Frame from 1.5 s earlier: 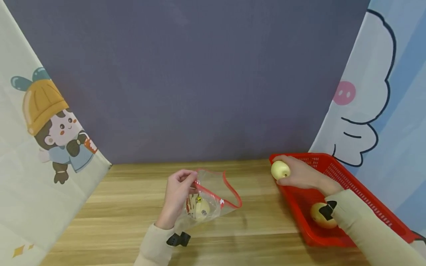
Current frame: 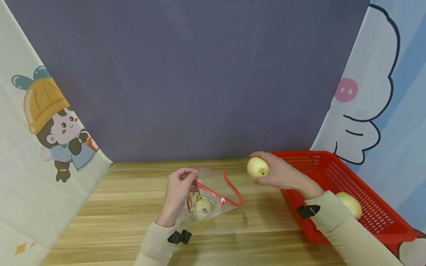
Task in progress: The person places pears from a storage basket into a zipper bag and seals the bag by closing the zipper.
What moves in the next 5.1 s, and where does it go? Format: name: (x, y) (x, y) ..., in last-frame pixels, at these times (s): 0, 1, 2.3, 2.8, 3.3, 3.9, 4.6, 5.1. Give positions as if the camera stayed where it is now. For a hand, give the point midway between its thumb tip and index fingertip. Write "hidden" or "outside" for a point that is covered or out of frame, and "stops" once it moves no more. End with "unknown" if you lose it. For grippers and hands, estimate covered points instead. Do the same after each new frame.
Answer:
pale yellow pear: (258, 168) (244, 175) (227, 186) (222, 186) (212, 212) stops
right hand: (254, 170) (239, 176) (220, 189) (215, 187) (215, 191) (224, 189) (237, 193) (253, 188)

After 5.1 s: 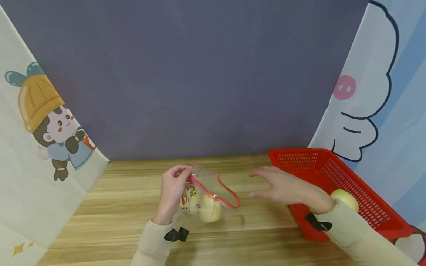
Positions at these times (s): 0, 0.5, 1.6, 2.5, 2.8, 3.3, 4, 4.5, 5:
greenish-yellow pear: (323, 209) (323, 209) (323, 209) (323, 209) (323, 209) (323, 209) (319, 206) (317, 208) (315, 210)
right hand: (252, 186) (267, 177) (298, 176) (311, 187) (313, 190) (313, 197) (313, 208) (316, 210) (312, 213)

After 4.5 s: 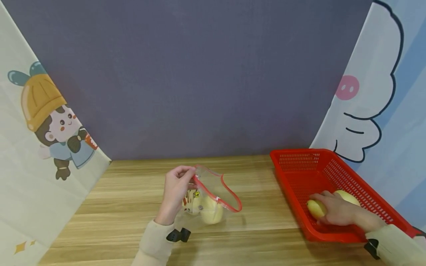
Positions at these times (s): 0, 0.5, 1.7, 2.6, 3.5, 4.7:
greenish-yellow pear: (317, 209) (315, 211) (319, 205) (319, 194) (315, 188) (289, 175)
right hand: (317, 212) (314, 215) (317, 210) (316, 200) (311, 192) (285, 175)

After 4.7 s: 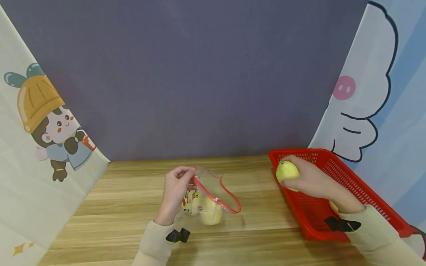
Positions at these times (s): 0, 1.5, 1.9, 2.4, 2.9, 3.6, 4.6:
clear zipper bag with red seal: (208, 197) (205, 198) (205, 198) (205, 198) (204, 198) (202, 198) (198, 199)
greenish-yellow pear: (288, 174) (258, 173) (249, 176) (239, 180) (229, 184) (221, 188) (212, 186)
right hand: (284, 174) (253, 174) (244, 176) (234, 179) (223, 183) (215, 187) (209, 184)

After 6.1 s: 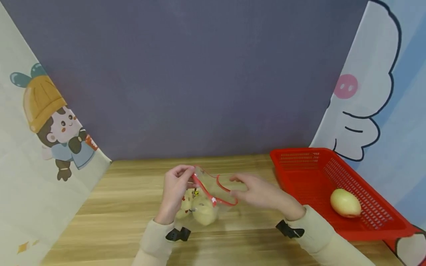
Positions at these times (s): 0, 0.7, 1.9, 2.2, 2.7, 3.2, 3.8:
clear zipper bag with red seal: (203, 198) (205, 188) (202, 192) (202, 193) (196, 194) stops
pale yellow pear: (205, 213) (200, 203) (208, 204) stops
greenish-yellow pear: (199, 198) hidden (194, 188) stops
left hand: (195, 170) (200, 154) (190, 158) (186, 160) (178, 160) (173, 159) (172, 159)
right hand: (231, 188) (247, 179) (281, 171) (290, 171) (305, 174) (318, 177) (334, 183)

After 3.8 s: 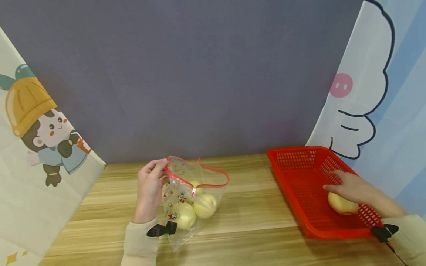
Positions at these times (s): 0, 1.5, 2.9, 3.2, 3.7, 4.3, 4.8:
oval yellow pear: (343, 202) (340, 201) (331, 206) (331, 203) (329, 204) (326, 199) (325, 191)
right hand: (332, 182) (334, 198) (325, 210) (322, 204) (319, 203) (319, 198) (317, 192)

